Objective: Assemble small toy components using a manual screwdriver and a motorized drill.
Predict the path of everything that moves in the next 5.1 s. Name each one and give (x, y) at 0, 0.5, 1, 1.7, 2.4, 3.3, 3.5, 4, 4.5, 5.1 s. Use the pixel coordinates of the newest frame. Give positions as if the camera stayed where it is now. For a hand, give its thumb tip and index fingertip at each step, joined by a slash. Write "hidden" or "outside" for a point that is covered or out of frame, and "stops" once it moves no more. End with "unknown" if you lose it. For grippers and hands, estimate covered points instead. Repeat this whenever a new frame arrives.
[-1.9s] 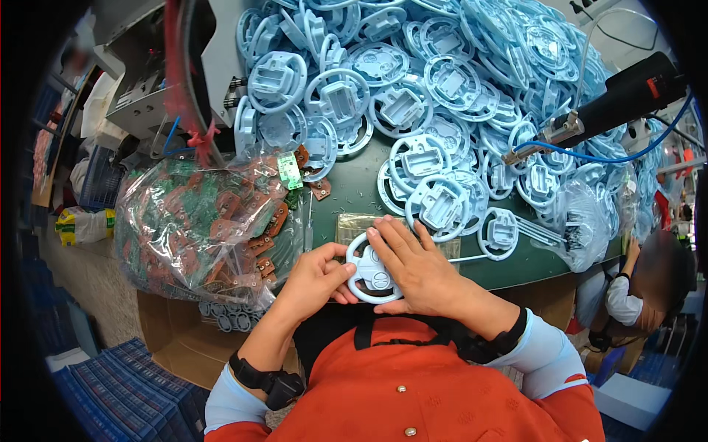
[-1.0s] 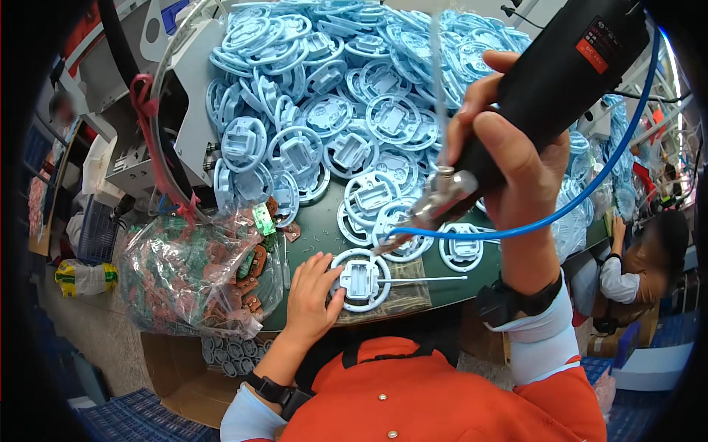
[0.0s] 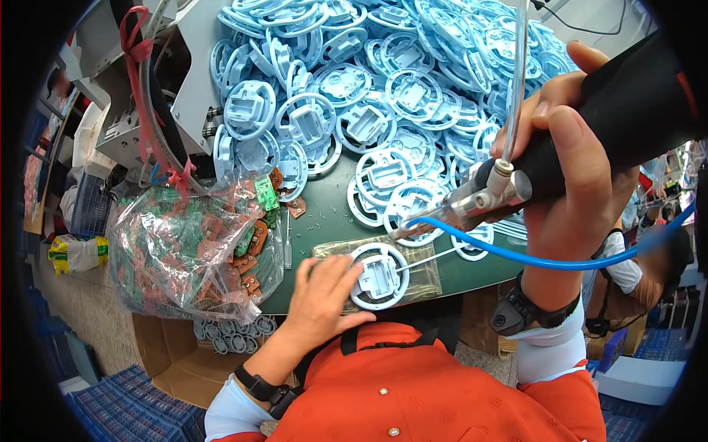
light blue toy steering wheel with rod: (377, 275) (378, 277) (377, 274) (379, 275) (375, 271) (378, 266) (373, 267) (374, 272) (371, 258) (373, 264)
black electric screwdriver: (586, 133) (526, 118) (563, 138) (504, 110) (579, 139) (637, 187) (538, 156) (441, 141) (619, 209) (562, 171)
left hand: (367, 317)/(360, 266) (367, 311)/(365, 267) (328, 253)/(329, 243) (367, 309)/(364, 270) (369, 305)/(361, 251) (375, 298)/(346, 230) (373, 302)/(356, 258) (379, 299)/(363, 251) (378, 292)/(376, 240) (376, 292)/(370, 244)
right hand: (557, 110)/(552, 37) (427, 148)/(454, 72) (555, 114)/(546, 48) (407, 130)/(431, 61) (494, 148)/(519, 80) (602, 171)/(601, 27) (386, 201)/(412, 84) (331, 203)/(360, 141) (511, 217)/(540, 135) (446, 207)/(477, 131)

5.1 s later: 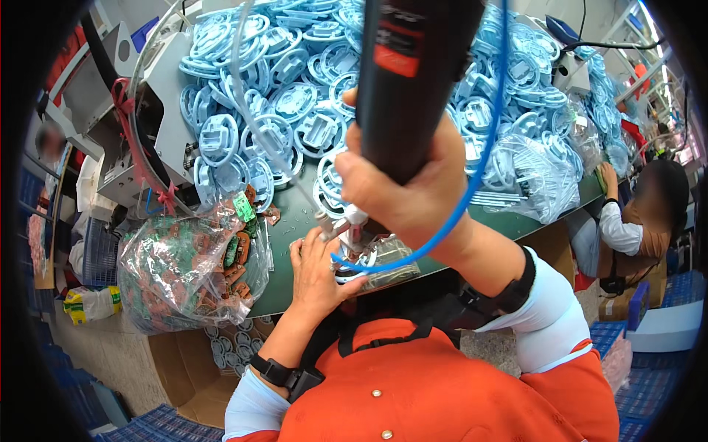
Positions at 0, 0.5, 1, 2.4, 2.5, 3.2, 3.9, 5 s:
light blue toy steering wheel with rod: (350, 254) hidden hidden (332, 261) (330, 262) (275, 311) hidden hidden
black electric screwdriver: (404, 94) (418, 134) (363, 128) (509, 67) (509, 62) (469, 54) stops
light blue steering wheel back half: (228, 176) (228, 176) (228, 176) (228, 176) (228, 176) (228, 176) (256, 163) (377, 238)
left hand: (359, 281)/(343, 235) (364, 272)/(348, 236) (359, 283)/(343, 252) (338, 284)/(322, 240) (335, 284)/(318, 240) (273, 339)/(261, 306) (265, 265)/(258, 252) (310, 279)/(315, 265)
right hand: (339, 166)/(350, 97) (324, 203)/(331, 122) (305, 215)/(316, 144) (470, 73)/(479, 48) (468, 72)/(481, 50) (331, 277)/(342, 257) (281, 172)/(292, 172) (400, 231)/(400, 222)

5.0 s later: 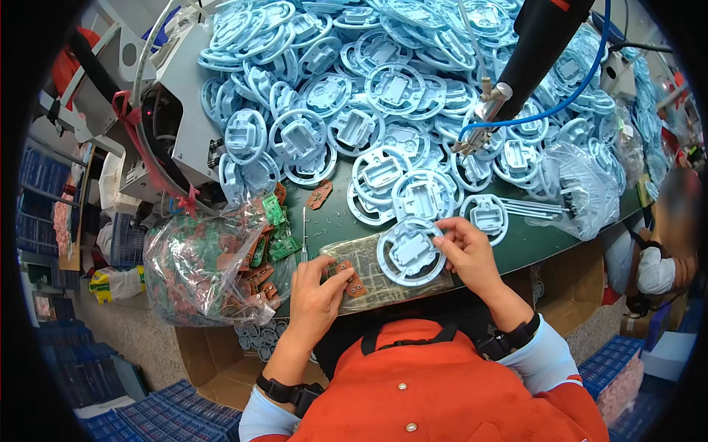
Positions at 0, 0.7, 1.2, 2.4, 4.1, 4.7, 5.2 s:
light blue steering wheel back half: (412, 252) (389, 270) (379, 269) (380, 270) (369, 273) (379, 269) (380, 269)
small brown circuit board: (351, 278) (335, 279) (363, 276) (374, 271) (362, 271) (374, 270) (375, 270)
thin light blue plastic rod: hidden hidden hidden hidden (491, 196) (431, 263) (432, 263)
left hand: (339, 284)/(345, 270) (337, 286)/(336, 277) (358, 283)/(361, 272) (373, 294)/(379, 266) (371, 306)/(358, 266) (391, 300)/(371, 268) (389, 302)/(373, 266)
right hand: (436, 241)/(436, 230) (403, 251)/(404, 236) (391, 245)/(385, 233) (489, 244)/(503, 214) (497, 204)/(501, 202) (454, 267)/(455, 260) (455, 264)/(457, 258)

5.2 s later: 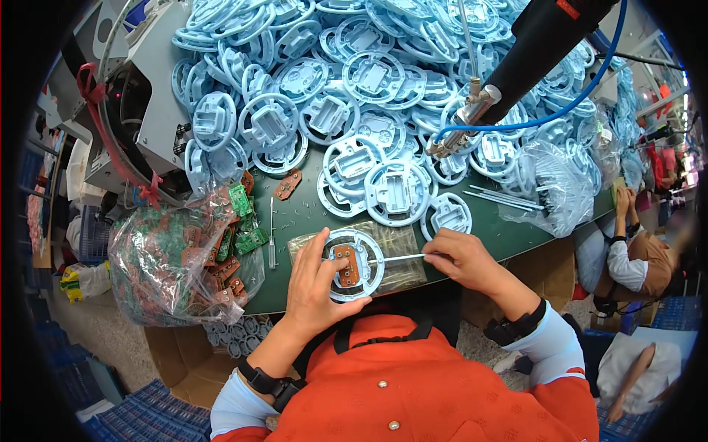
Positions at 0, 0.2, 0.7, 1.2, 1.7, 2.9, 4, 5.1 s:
black electric screwdriver: (525, 57) (525, 57) (525, 57) (525, 57) (525, 57) (506, 106) (422, 73) (515, 143)
left hand: (361, 298)/(345, 261) (361, 298)/(345, 262) (361, 299)/(345, 260) (362, 304)/(345, 262) (363, 305)/(345, 261) (361, 299)/(347, 249) (356, 304)/(349, 264) (354, 279)/(344, 244)
right hand: (429, 259)/(430, 253) (423, 257)/(423, 250) (421, 259)/(420, 252) (416, 259)/(415, 252) (413, 259)/(416, 252) (387, 172)/(399, 73) (339, 123)/(356, 47) (366, 196)/(388, 81)

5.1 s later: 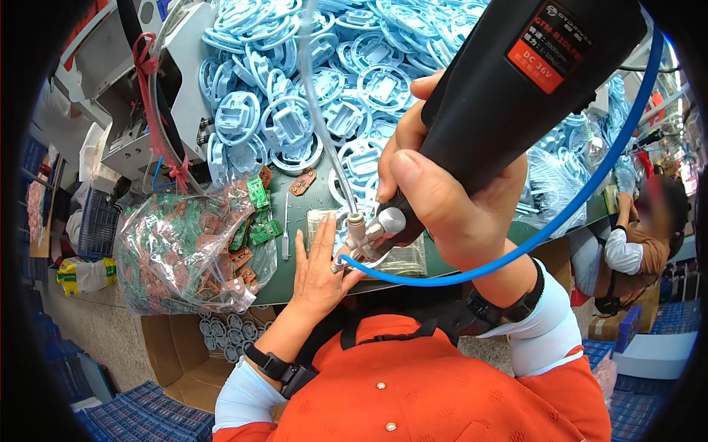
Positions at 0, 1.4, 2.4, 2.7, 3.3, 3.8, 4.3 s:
black electric screwdriver: (498, 105) (467, 104) (541, 59) (527, 58) stops
light blue steering wheel front cover: (321, 86) (321, 86) (321, 86) (321, 86) (317, 89) (362, 205) (371, 263)
left hand: (361, 274)/(354, 239) (361, 278)/(354, 243) (363, 268)/(354, 238) (354, 253)/(352, 229) (353, 261)/(335, 221) (343, 255)/(333, 230) (338, 263)/(337, 247)
right hand: (399, 158)/(416, 79) (387, 158)/(396, 89) (494, 68)/(518, 42) (554, 131)/(593, 112) (326, 111)/(325, 95) (385, 211)/(389, 192) (387, 300)/(362, 233)

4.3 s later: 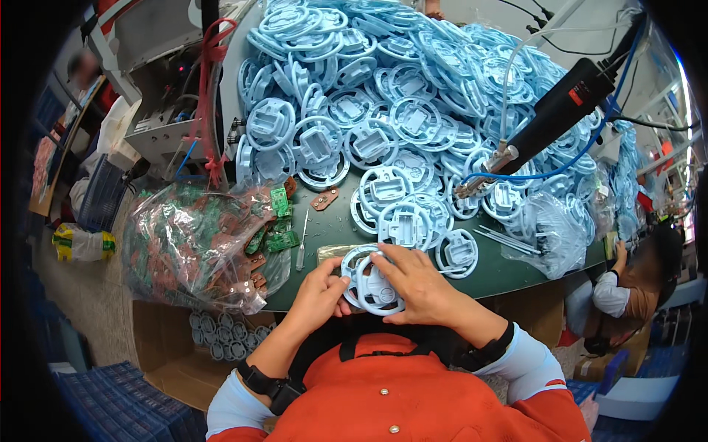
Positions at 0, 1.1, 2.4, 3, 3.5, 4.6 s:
black electric screwdriver: (548, 119) (548, 119) (550, 91) (523, 116) (489, 115) (459, 122)
light blue steering wheel front cover: (383, 283) (369, 273) hidden hidden hidden hidden
left hand: (348, 278)/(348, 263) (342, 276)/(352, 265) (360, 266)/(361, 245) (356, 269)/(353, 256) (357, 309)/(354, 261) (365, 309)/(339, 258)
right hand: (390, 319)/(377, 253) (379, 315)/(365, 245) (471, 118)/(486, 65) (449, 148)/(462, 74) (411, 154)/(438, 96) (375, 173)/(397, 102)

